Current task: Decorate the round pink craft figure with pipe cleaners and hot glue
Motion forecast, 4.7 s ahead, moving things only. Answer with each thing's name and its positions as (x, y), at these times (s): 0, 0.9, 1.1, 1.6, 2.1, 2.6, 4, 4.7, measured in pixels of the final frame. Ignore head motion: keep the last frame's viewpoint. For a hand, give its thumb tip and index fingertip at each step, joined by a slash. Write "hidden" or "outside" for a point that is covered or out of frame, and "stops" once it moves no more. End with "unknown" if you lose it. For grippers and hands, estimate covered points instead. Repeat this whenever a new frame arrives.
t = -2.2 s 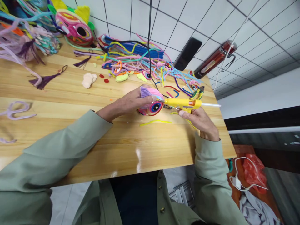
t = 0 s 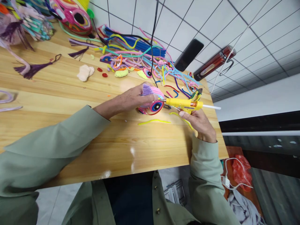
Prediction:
right hand: (175, 113)/(172, 108) (176, 114)/(172, 107) (175, 113)/(173, 108) (175, 114)/(173, 110) (175, 114)/(173, 111) (175, 113)/(174, 110) (178, 113)/(176, 111) (179, 112)/(179, 112)

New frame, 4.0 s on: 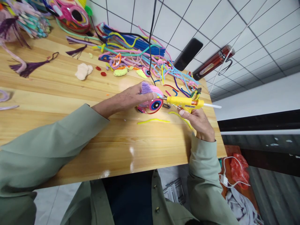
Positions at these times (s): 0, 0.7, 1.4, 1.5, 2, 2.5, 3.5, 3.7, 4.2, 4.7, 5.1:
yellow hot glue gun: (188, 103) (189, 103) (209, 104) (211, 105) (208, 106) (206, 107) stops
left hand: (160, 96)/(155, 95) (159, 96)/(154, 95) (156, 97)/(152, 93) (156, 99)/(153, 92) (159, 100)/(154, 91) (158, 101)/(154, 92) (159, 102)/(153, 91) (159, 102)/(153, 92) (156, 98)/(153, 90) (153, 102)/(156, 92) (154, 101)/(157, 96)

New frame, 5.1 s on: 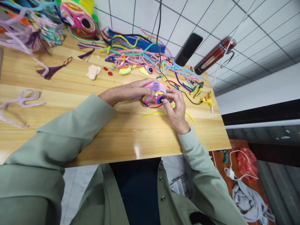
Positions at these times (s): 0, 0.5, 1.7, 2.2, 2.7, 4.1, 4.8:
round pink craft figure with purple ears: (155, 95) (155, 95) (155, 95) (155, 94) (155, 95) (160, 94) (162, 94)
left hand: (156, 95)/(159, 90) (156, 95)/(159, 89) (157, 94)/(159, 88) (158, 94)/(159, 88) (158, 94)/(160, 89) (160, 106)/(164, 83) (162, 96)/(163, 82)
right hand: (162, 100)/(161, 96) (163, 100)/(162, 96) (163, 100)/(161, 95) (163, 99)/(161, 95) (162, 100)/(161, 95) (169, 89)/(171, 97) (173, 87)/(173, 99)

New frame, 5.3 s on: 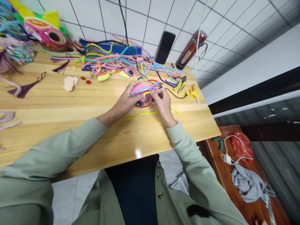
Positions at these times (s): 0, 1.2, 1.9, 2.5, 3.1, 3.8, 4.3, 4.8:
left hand: (144, 95)/(142, 82) (147, 94)/(142, 84) (141, 91)/(140, 82) stops
right hand: (149, 87)/(155, 95) (149, 88)/(155, 96) (157, 87)/(151, 94) (158, 88)/(149, 94) (150, 89)/(150, 91) stops

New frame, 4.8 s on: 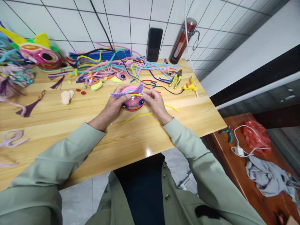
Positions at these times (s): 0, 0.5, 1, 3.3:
round pink craft figure with purple ears: (133, 99) (133, 98) (136, 97) (125, 93)
left hand: (131, 96)/(131, 87) (131, 95)/(133, 87) (127, 96)/(133, 84) (127, 104)/(115, 80)
right hand: (141, 93)/(142, 95) (140, 93)/(144, 96) (141, 90)/(147, 92) (135, 94)/(136, 93)

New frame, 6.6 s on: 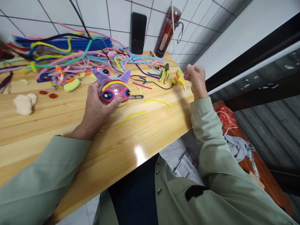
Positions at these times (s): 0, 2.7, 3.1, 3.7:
right hand: (187, 66)/(188, 71) (149, 72)/(150, 82) (150, 71)/(149, 82) (119, 101)/(125, 80)

